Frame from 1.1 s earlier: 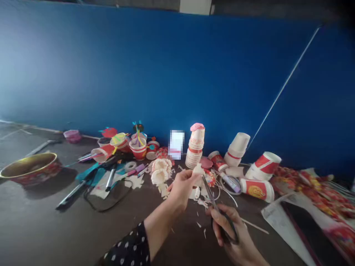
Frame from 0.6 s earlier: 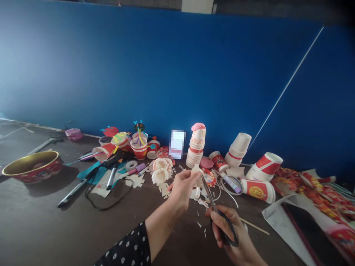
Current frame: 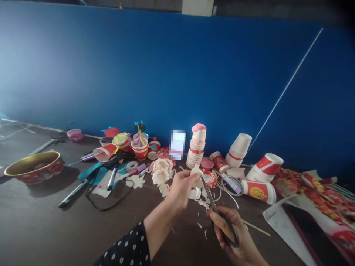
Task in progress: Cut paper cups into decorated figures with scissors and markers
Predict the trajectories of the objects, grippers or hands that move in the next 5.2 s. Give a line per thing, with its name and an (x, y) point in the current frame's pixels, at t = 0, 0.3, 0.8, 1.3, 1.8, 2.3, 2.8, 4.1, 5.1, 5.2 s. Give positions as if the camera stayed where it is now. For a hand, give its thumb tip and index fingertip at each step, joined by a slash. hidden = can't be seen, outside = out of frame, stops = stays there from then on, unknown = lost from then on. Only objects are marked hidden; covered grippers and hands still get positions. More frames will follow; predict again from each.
left hand: (202, 172)/(202, 174) (202, 172)/(199, 178) (200, 176)/(195, 181) (200, 176)/(197, 178) (200, 177)/(199, 180) (200, 179)/(198, 182) (200, 180)/(194, 184) (199, 178)/(195, 182) stops
right hand: (211, 212)/(208, 218) (210, 211)/(210, 223) (211, 212)/(215, 226) (216, 214)/(213, 224) (220, 211)/(216, 223) (222, 212)/(218, 225) (224, 213)/(219, 228) (222, 215)/(217, 227) (220, 213)/(216, 224) (218, 211)/(215, 223)

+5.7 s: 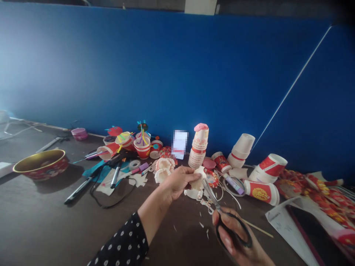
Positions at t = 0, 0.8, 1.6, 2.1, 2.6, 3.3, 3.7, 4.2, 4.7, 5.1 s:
black-handled scissors: (219, 208) (220, 208) (236, 198) (237, 198) (235, 197) (235, 196) (232, 197) (230, 199) (225, 201) (220, 203)
white paper cup cutout: (200, 175) (201, 177) (208, 186) (219, 193) (215, 194) (214, 192) (212, 189) (210, 188) (206, 183) (203, 179)
left hand: (203, 174)/(201, 178) (204, 174)/(199, 180) (209, 180)/(205, 187) (220, 194)/(216, 200) (215, 197)/(212, 200) (217, 201)/(215, 203) (217, 198)/(213, 200) (216, 197)/(213, 199) (212, 190)/(209, 193) (208, 185)/(206, 188)
right hand: (220, 214)/(215, 222) (222, 212)/(217, 221) (218, 201)/(223, 193) (223, 198)/(230, 195) (223, 198)/(227, 194) (223, 197)/(226, 193) (220, 198)/(224, 193) (219, 198)/(223, 193) (216, 201)/(218, 198) (212, 206)/(213, 199)

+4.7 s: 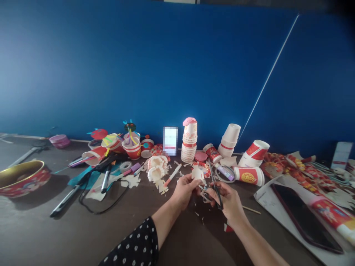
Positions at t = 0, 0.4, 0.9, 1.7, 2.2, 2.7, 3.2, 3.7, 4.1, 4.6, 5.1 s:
black-handled scissors: (216, 188) (212, 191) (209, 193) (207, 195) (207, 195) (209, 193) (211, 193) (210, 195) (210, 195) (213, 197) (213, 196)
white paper cup cutout: (197, 174) (195, 171) (188, 168) (188, 167) (192, 171) (194, 175) (197, 176) (201, 176) (204, 180) (211, 181) (211, 179)
left hand: (203, 180)/(201, 183) (199, 176)/(198, 179) (193, 171)/(191, 172) (194, 171)/(191, 174) (198, 175)/(194, 178) (192, 171)/(189, 173) (193, 170)/(192, 172) (196, 173)/(193, 175) (201, 176)/(196, 177) (208, 181)/(204, 184) (207, 176)/(203, 181)
right hand: (208, 190)/(210, 187) (204, 195)/(205, 188) (202, 197)/(203, 194) (200, 201)/(201, 198) (201, 201)/(201, 197) (204, 197)/(203, 196) (208, 196)/(204, 195) (204, 200)/(202, 195) (206, 199)/(202, 197) (210, 199)/(206, 198) (210, 197)/(206, 195)

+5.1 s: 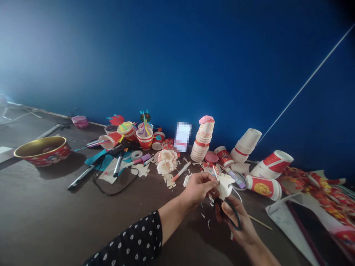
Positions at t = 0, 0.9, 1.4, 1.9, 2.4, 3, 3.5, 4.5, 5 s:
white paper cup cutout: (225, 185) (224, 182) (220, 176) (220, 176) (223, 178) (226, 181) stops

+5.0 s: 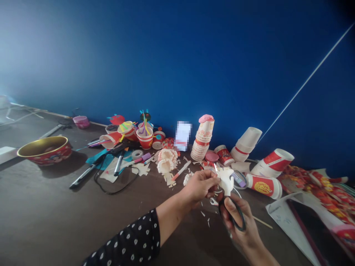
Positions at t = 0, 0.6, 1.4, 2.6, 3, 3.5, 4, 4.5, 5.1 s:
black-handled scissors: (227, 201) (227, 202) (224, 206) (244, 193) (232, 194) (235, 195) (237, 194) (240, 194) (241, 194)
white paper cup cutout: (226, 180) (223, 183) (215, 189) (224, 189) (216, 183) (215, 183) (219, 181) stops
left hand: (224, 178)/(216, 182) (220, 180)/(213, 181) (210, 184)/(202, 182) (227, 195)/(220, 193) (217, 180)/(211, 179) (216, 178)/(210, 177) (225, 188)/(220, 182) (224, 187)/(219, 186) (221, 184)/(217, 183)
right hand: (225, 199)/(219, 201) (226, 202)/(218, 202) (225, 209)/(218, 213) (230, 190)/(236, 188) (218, 197)/(224, 191) (222, 195)/(226, 190) (225, 194)/(230, 189) (228, 192)/(233, 190) (227, 192)/(233, 189)

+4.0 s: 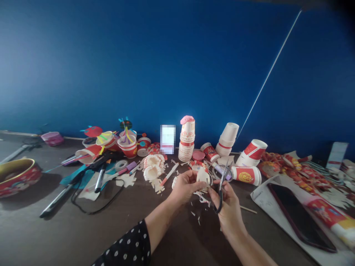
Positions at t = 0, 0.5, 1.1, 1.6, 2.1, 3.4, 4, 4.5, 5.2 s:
black-handled scissors: (221, 187) (223, 187) (224, 186) (223, 186) (222, 187) (211, 200) (214, 204) (216, 207) (218, 205)
white paper cup cutout: (203, 178) (206, 177) (205, 178) (204, 179) (203, 179) (200, 183) (206, 186) stops
left hand: (208, 183)/(204, 178) (208, 183)/(204, 182) (205, 181)/(202, 180) (202, 175)/(200, 177) (200, 174)/(199, 182) (203, 173)/(200, 177) (205, 175)/(201, 177) stops
right hand: (209, 189)/(214, 184) (212, 187)/(217, 184) (211, 187)/(217, 183) (210, 188)/(216, 183) (210, 188)/(216, 184) (200, 200)/(203, 207) (201, 201)/(204, 207) (204, 199)/(205, 207) (205, 200)/(207, 207)

